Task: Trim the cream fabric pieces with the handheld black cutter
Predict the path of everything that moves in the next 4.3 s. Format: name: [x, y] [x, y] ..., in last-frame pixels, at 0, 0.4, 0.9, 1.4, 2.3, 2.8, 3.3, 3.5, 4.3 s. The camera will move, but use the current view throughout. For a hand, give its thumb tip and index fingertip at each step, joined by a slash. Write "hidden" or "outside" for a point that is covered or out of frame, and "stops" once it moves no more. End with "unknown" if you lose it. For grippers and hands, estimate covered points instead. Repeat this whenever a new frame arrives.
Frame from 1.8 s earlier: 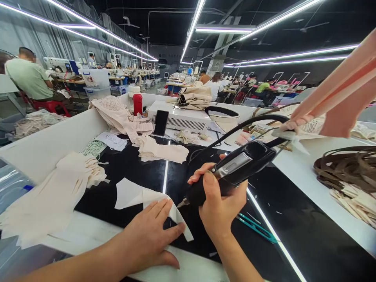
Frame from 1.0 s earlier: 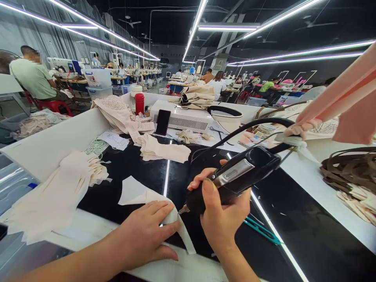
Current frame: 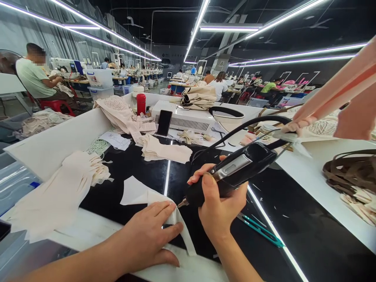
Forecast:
black handheld cutter: [233, 172] [230, 170] [261, 187] [279, 199] [268, 194] [271, 195] [269, 196] [268, 185] [248, 176]
cream fabric piece: [154, 197] [156, 198] [168, 209] [164, 229] [170, 211] [169, 207] [169, 210] [170, 208] [172, 215]
left hand: [181, 270]/[180, 225] [176, 247]/[181, 219] [154, 212]/[157, 215] [159, 217]/[159, 227] [181, 224]/[184, 223] [178, 224]/[185, 223] [177, 226]/[186, 223] stops
right hand: [201, 169]/[216, 166] [200, 169]/[214, 168] [225, 184]/[236, 173] [232, 193]/[249, 185] [224, 188]/[241, 186] [226, 190]/[247, 179] [225, 190]/[246, 177] [226, 183]/[245, 170] [213, 175]/[229, 163]

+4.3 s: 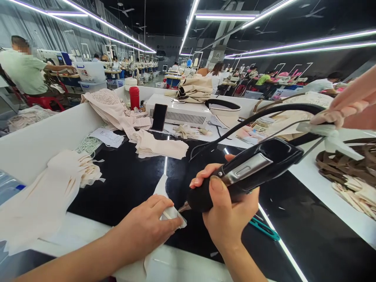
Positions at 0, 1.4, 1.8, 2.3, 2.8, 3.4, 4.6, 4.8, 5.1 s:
black handheld cutter: [246, 172] [250, 181] [253, 182] [249, 173] [238, 169] [231, 169] [233, 163] [225, 162] [224, 159]
cream fabric piece: [167, 213] [165, 238] [165, 238] [164, 237] [164, 235] [166, 234] stops
left hand: [172, 225]/[182, 220] [171, 231]/[174, 225] [166, 225]/[174, 220] [167, 224]/[174, 220] [168, 224]/[175, 218] [164, 212]/[166, 210] [158, 210]/[165, 208] stops
right hand: [209, 172]/[226, 159] [207, 179]/[226, 164] [208, 181]/[227, 165] [205, 172]/[223, 158] [197, 167]/[214, 156] [193, 168]/[209, 156] [192, 164]/[210, 153] [188, 161]/[204, 152] [186, 157]/[202, 149]

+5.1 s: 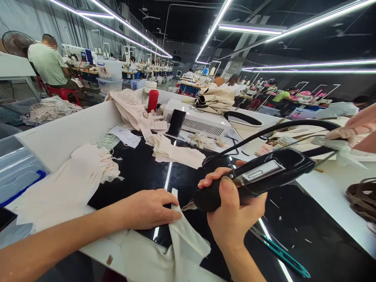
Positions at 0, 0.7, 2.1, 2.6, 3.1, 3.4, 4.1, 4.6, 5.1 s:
black handheld cutter: [254, 178] [237, 172] [311, 188] stops
cream fabric piece: [180, 244] [181, 246] hidden hidden [173, 279] outside outside stops
teal thread snips: [282, 253] [282, 253] [266, 245] [314, 278] outside outside outside outside [222, 277]
right hand: [219, 172]/[234, 165] [212, 167]/[225, 164] [250, 242]/[254, 239] [279, 262]/[269, 240] outside/[246, 258] outside/[224, 257] [234, 280]/[208, 256] [232, 280]/[207, 256] [226, 275]/[203, 255]

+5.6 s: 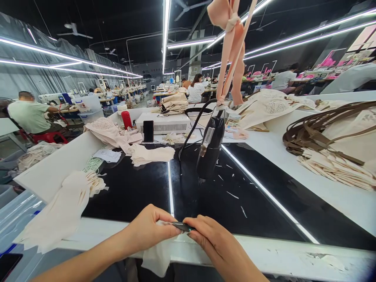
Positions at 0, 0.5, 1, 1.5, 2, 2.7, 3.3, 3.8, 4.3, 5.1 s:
cream fabric piece: [157, 253] [158, 255] [162, 247] [169, 244] [166, 244] [157, 228] [135, 210] [146, 151] [151, 154] [152, 152]
teal thread snips: [183, 226] [183, 227] [200, 206] [212, 204] stops
left hand: [180, 231]/[181, 241] [181, 233]/[182, 241] [181, 218]/[180, 226] [179, 213]/[174, 226] [169, 229]/[164, 233] [140, 241]/[145, 235] [142, 200]/[142, 199] [139, 147]/[136, 149] [138, 158]/[143, 157] [87, 176]/[85, 179]
right hand: [188, 226]/[179, 225] [190, 226]/[180, 223] [204, 207]/[199, 198] [172, 226]/[174, 234] [171, 219]/[174, 237] [159, 199]/[168, 215] [143, 201]/[151, 207] [164, 149]/[163, 152] [176, 157]/[164, 155] unknown

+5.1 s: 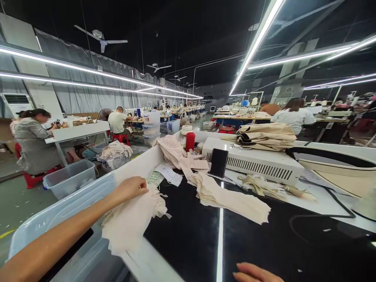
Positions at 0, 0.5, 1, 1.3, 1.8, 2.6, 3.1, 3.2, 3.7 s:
cream fabric piece: [130, 218] [130, 215] [189, 259] outside outside outside outside stops
left hand: [146, 189]/[144, 192] [147, 183]/[143, 186] [202, 225]/[193, 230] [229, 252]/[202, 255] [237, 265]/[219, 268] [243, 271]/[228, 280] [246, 276]/outside stops

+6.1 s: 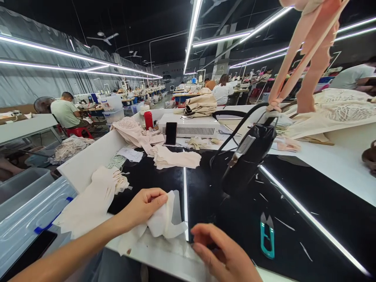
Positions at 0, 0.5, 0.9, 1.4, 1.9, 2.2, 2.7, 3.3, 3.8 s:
black handheld cutter: [249, 158] [249, 158] [249, 158] [249, 158] [249, 158] [249, 158] [249, 158] [249, 158] [259, 156]
cream fabric piece: [163, 218] [168, 228] [177, 225] [173, 230] [170, 235] [162, 226] [173, 244] [188, 236] [199, 247]
left hand: [171, 196]/[169, 208] [177, 202]/[174, 214] [183, 202]/[178, 213] [181, 204]/[179, 216] [178, 210]/[178, 222] [168, 202]/[168, 213] [186, 215]/[185, 227] [188, 215]/[189, 217] [198, 230]/[201, 230]

